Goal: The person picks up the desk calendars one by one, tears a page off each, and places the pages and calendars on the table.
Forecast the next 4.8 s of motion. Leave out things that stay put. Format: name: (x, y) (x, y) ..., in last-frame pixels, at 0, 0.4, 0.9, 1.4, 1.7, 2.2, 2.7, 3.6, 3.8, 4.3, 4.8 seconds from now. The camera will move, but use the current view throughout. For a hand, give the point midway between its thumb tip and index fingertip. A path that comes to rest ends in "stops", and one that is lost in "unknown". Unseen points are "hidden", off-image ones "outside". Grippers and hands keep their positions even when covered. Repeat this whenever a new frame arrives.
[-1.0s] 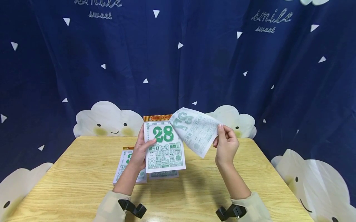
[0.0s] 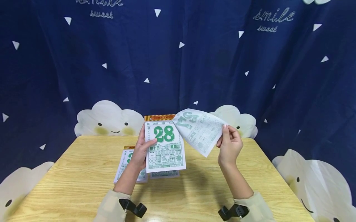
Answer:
thin calendar page with green 27: (200, 129) (203, 130) (204, 131) (205, 131) (205, 131) (207, 130) (209, 130) (212, 128) (213, 130) (216, 144) (212, 148)
right hand: (226, 126) (228, 126) (230, 127) (230, 126) (231, 126) (233, 126) (235, 126) (239, 125) (239, 125) (227, 128) (219, 132)

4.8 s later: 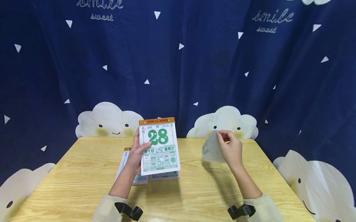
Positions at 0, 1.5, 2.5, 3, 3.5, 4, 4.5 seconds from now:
tear-off calendar showing green 28: (159, 147) (153, 149) (141, 151) (131, 153) (122, 158) (113, 161) (104, 165)
thin calendar page with green 27: (212, 149) (198, 160) (206, 162) stops
left hand: (146, 133) (141, 136) (130, 138) (119, 141) (111, 145) (103, 148) (93, 152)
right hand: (219, 133) (197, 166) (199, 173) (199, 176) stops

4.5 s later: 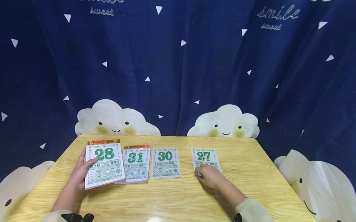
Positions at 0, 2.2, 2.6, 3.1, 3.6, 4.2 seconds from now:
tear-off calendar showing green 28: (104, 163) (95, 170) (97, 168) (98, 169) (99, 167) hidden
left hand: (93, 151) (88, 162) stops

